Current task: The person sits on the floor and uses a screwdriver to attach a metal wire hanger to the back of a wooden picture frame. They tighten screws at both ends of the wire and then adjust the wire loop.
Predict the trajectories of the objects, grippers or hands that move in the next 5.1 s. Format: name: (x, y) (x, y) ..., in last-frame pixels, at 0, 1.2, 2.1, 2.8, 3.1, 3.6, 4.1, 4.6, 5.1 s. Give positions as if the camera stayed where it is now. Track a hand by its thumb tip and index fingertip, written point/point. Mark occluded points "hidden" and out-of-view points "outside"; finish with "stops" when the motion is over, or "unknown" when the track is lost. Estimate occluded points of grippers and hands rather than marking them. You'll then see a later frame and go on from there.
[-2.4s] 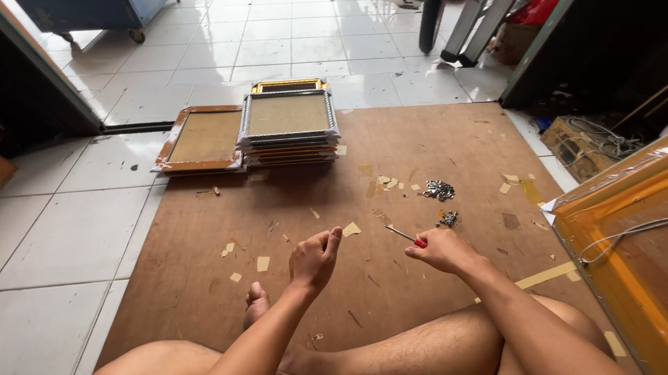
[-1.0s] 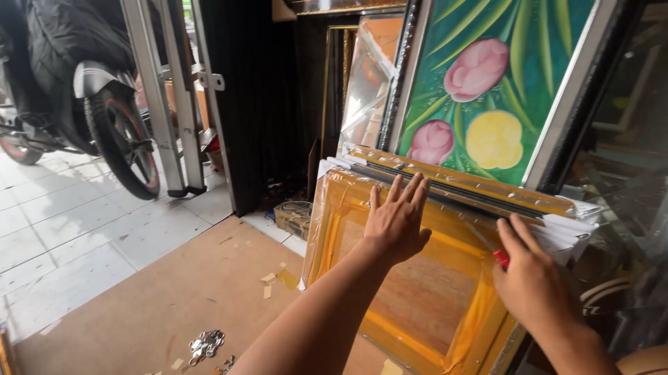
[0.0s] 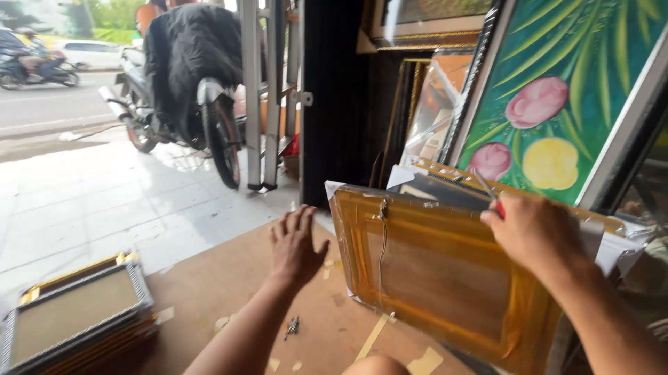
red-handled screwdriver: (497, 205) (265, 308) (274, 361) (274, 368) (284, 370) (296, 352) (291, 344) (247, 374) outside
large yellow-taped picture frame with hanging wire: (449, 276) (114, 371) outside outside outside outside outside outside outside
left hand: (327, 243)/(313, 210) outside outside outside outside outside outside outside outside
right hand: (484, 217)/(505, 217) (209, 294)/(243, 284) outside outside/(273, 354) outside (295, 360)/(296, 373) (287, 358)/(278, 356) outside outside

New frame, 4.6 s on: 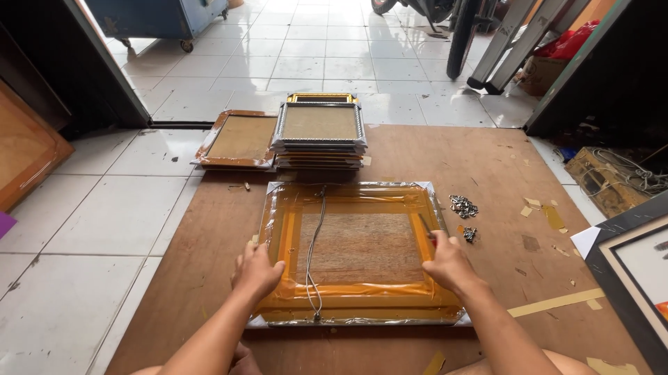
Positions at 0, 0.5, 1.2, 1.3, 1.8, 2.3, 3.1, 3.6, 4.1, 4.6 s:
red-handled screwdriver: (432, 237) (335, 266) (332, 287) (326, 288) (316, 296) (312, 297) (312, 304) stops
left hand: (284, 266)/(268, 252) (303, 337)/(323, 310) (288, 319)/(305, 298) (288, 321)/(310, 303) (288, 325)/(303, 317) (287, 320)/(305, 307) (289, 332)/(313, 303) (292, 332)/(319, 309) (293, 335)/(319, 308) (291, 337)/(318, 310)
right hand: (431, 267)/(430, 239) (358, 286)/(348, 266) (333, 285)/(331, 259) (326, 289)/(323, 262) (312, 299)/(308, 275) (297, 279)/(334, 290) (321, 303)/(322, 289) (309, 290)/(326, 288) (304, 308)/(302, 292) (303, 296)/(318, 293)

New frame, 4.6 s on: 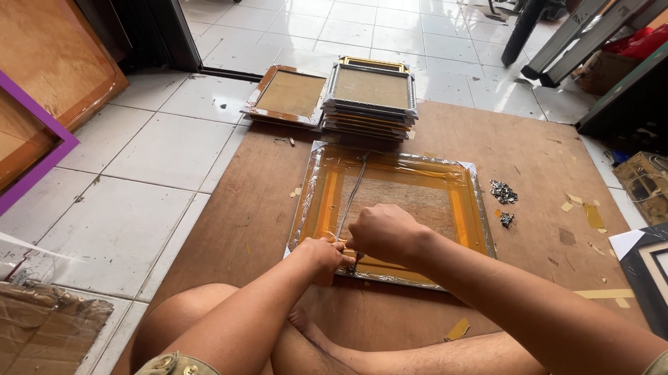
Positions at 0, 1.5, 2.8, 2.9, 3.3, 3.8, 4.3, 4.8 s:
left hand: (328, 282)/(353, 263) (332, 271)/(343, 264) (335, 267)/(341, 265) (335, 271)/(340, 268) (333, 268)/(347, 271) (332, 271)/(346, 272) (331, 271)/(343, 272) (334, 269)/(344, 267)
right hand: (354, 242)/(367, 242) (352, 249)/(343, 204) (337, 212)/(379, 234) (354, 215)/(385, 227) (371, 241)/(359, 251) (368, 229)/(376, 228) (351, 230)/(378, 223) (357, 247)/(345, 228)

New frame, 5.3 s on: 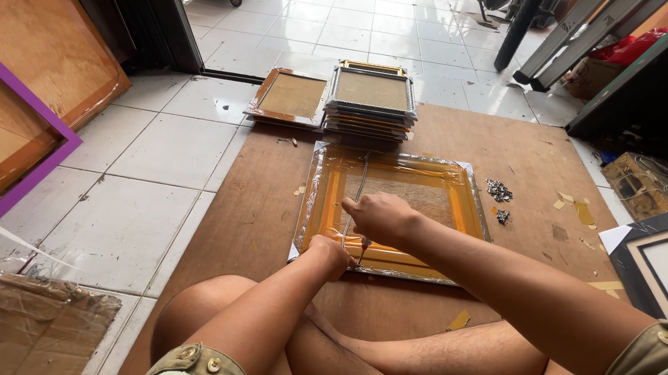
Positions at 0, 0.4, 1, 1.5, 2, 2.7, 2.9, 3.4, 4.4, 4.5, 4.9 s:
red-handled screwdriver: (365, 245) (364, 245) (371, 243) (403, 212) (359, 248) (356, 246) (357, 248) (357, 250) (371, 237) (372, 235) (386, 224)
left hand: (335, 266)/(349, 266) (339, 262)/(345, 265) (349, 262)/(345, 264) (350, 259)/(344, 265) (335, 266)/(349, 269) (332, 265)/(351, 268) (334, 266)/(345, 267) (334, 269)/(351, 269) (359, 260)/(351, 259) (355, 258)/(353, 259) (355, 243)/(356, 252)
right hand: (357, 230)/(355, 211) (356, 262)/(340, 209) (387, 234)/(372, 235) (399, 228)/(410, 232) (358, 262)/(365, 260) (355, 264)/(357, 250) (353, 262)/(357, 251) (354, 260)/(359, 257) (365, 259)/(364, 255) (364, 257)/(364, 253) (368, 248)/(382, 245)

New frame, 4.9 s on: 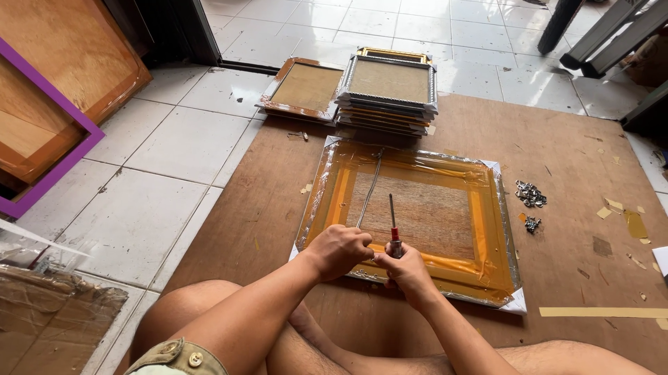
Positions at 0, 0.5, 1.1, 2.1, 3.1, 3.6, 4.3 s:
red-handled screwdriver: (395, 232) (451, 206) (614, 214) (575, 210) (529, 232) (545, 247) (424, 162)
large yellow-taped picture frame with hanging wire: (409, 217) (409, 217) (409, 217) (409, 217) (402, 214) (425, 250) (422, 245)
left hand: (361, 250)/(361, 259) (355, 268)/(371, 251) (382, 251)/(366, 258) (355, 229)/(342, 204) (333, 204)/(297, 197) (342, 237)/(307, 225) (411, 244)/(401, 198)
right hand: (373, 257)/(389, 254) (421, 224)/(437, 222) (571, 215)/(587, 218) (561, 218)/(554, 220) (507, 235)/(509, 239) (537, 256)/(540, 265) (433, 154)/(438, 146)

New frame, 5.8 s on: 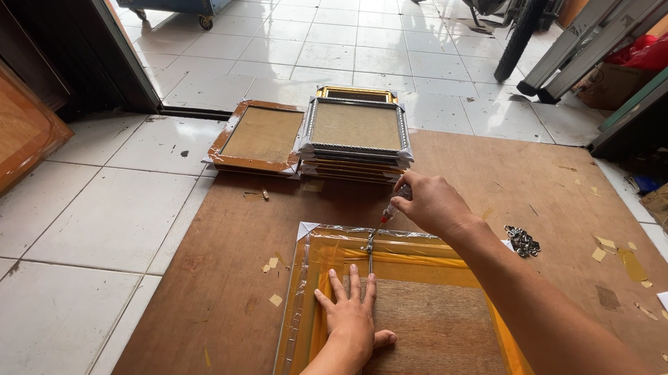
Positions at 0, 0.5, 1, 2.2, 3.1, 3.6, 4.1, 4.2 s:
right hand: (392, 199)/(396, 195) (377, 203)/(411, 228) (391, 216)/(397, 214) (399, 214)/(394, 208) (397, 206)/(403, 208) (386, 184)/(409, 197) (387, 211)/(383, 210) (392, 214)/(383, 213)

